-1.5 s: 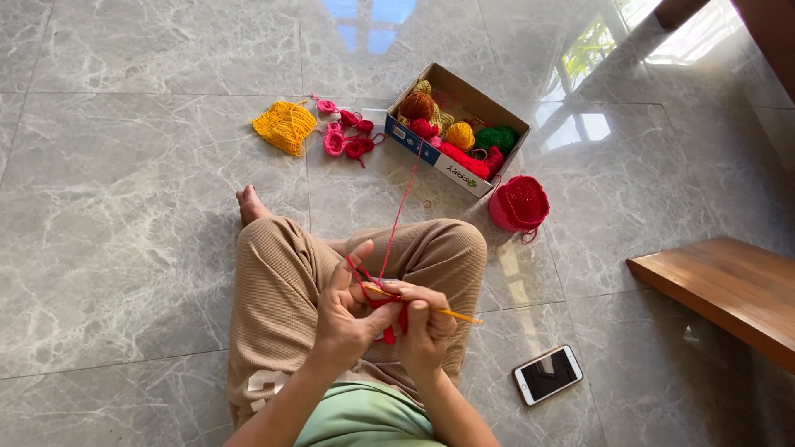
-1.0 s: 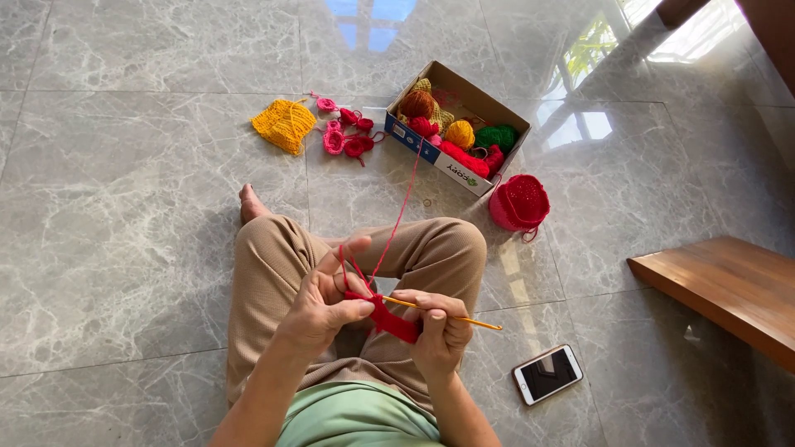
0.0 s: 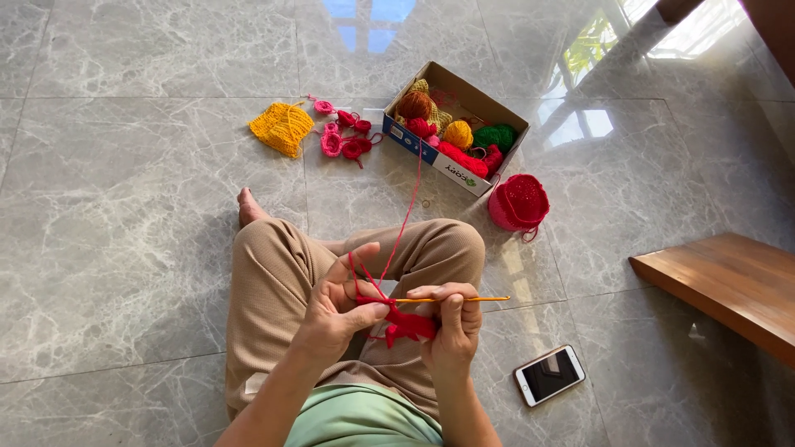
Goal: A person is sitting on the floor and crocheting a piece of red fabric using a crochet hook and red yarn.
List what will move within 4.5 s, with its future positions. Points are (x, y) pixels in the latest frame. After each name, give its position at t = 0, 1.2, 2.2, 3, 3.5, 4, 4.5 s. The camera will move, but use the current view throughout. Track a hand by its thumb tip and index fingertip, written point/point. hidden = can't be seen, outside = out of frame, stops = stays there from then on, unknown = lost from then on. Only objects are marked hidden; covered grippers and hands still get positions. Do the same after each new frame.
red crocheted fabric piece: (405, 324) (417, 307) (411, 320) (418, 307) (407, 311) (409, 313) (421, 312)
left hand: (382, 313)/(376, 249) (406, 306)/(371, 223) (381, 306)/(394, 235) (416, 309)/(376, 226) (413, 300)/(375, 226) (408, 303)/(349, 225) (396, 302)/(361, 223)
right hand: (459, 301)/(439, 297) (462, 294)/(444, 286) (462, 302)/(445, 299) (444, 298)/(431, 287) (424, 296)/(419, 285) (421, 299)/(418, 289) (471, 303)/(454, 294)

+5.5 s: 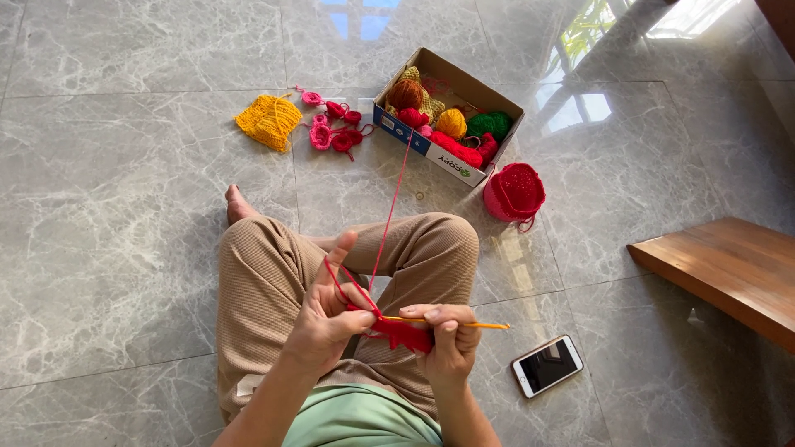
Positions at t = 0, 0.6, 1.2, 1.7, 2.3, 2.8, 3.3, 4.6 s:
orange crochet hook: (447, 323) (421, 292) (401, 221) (384, 197) (378, 188) (374, 188) (359, 207) (356, 212)
red crocheted fabric piece: (404, 334) (387, 307) (383, 252) (367, 229) (361, 212) (357, 213) (341, 209) (336, 208)
left hand: (368, 320)/(352, 239) (379, 309)/(335, 231) (357, 257)/(333, 205) (340, 235)/(322, 188) (332, 220)/(318, 171) (338, 225)/(319, 175) (333, 219)/(326, 185) (334, 213)/(315, 197)
right hand: (452, 325)/(434, 321) (417, 290)/(406, 286) (407, 214)/(390, 218) (384, 192)/(374, 204) (376, 186)/(371, 193) (365, 185)/(359, 197) (342, 207)/(336, 201) (341, 208)/(336, 199)

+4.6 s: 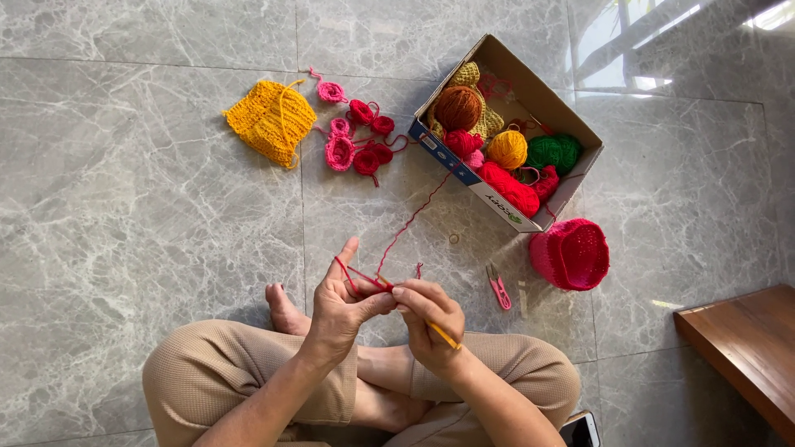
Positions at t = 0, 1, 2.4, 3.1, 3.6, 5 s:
orange crochet hook: (422, 319) (444, 300) (416, 309) (448, 292) (434, 294) (447, 291)
red crocheted fabric piece: (390, 291) (406, 304) (384, 304) (405, 318) (407, 312) (412, 304)
left hand: (388, 300)/(354, 241) (387, 305)/(341, 231) (397, 315)/(354, 239) (369, 312)/(371, 246) (392, 316)/(373, 249) (383, 298)/(374, 253)
right hand: (400, 303)/(396, 293) (425, 293)/(409, 285) (396, 307)/(389, 298) (450, 289)/(431, 294) (421, 291)/(408, 289) (434, 288)/(428, 288)

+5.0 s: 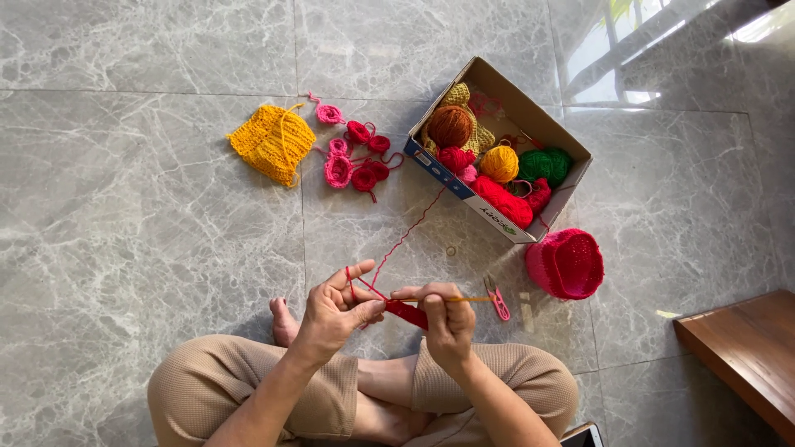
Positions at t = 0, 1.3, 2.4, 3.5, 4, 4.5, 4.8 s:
orange crochet hook: (441, 299) (445, 322) (404, 315) (417, 320) (439, 312) (440, 312) (431, 312)
red crocheted fabric piece: (407, 313) (405, 320) (389, 305) (396, 323) (403, 332) (396, 349) (400, 326)
left hand: (379, 308)/(371, 264) (378, 310)/(372, 265) (384, 312)/(357, 253) (383, 320)/(370, 260) (379, 328)/(353, 252) (367, 344)/(373, 262) (384, 323)/(365, 258)
right hand: (428, 297)/(422, 297) (427, 315)/(423, 309) (394, 318)/(385, 305) (400, 322)/(394, 314) (435, 311)/(415, 313) (449, 310)/(429, 315) (428, 313)/(411, 308)

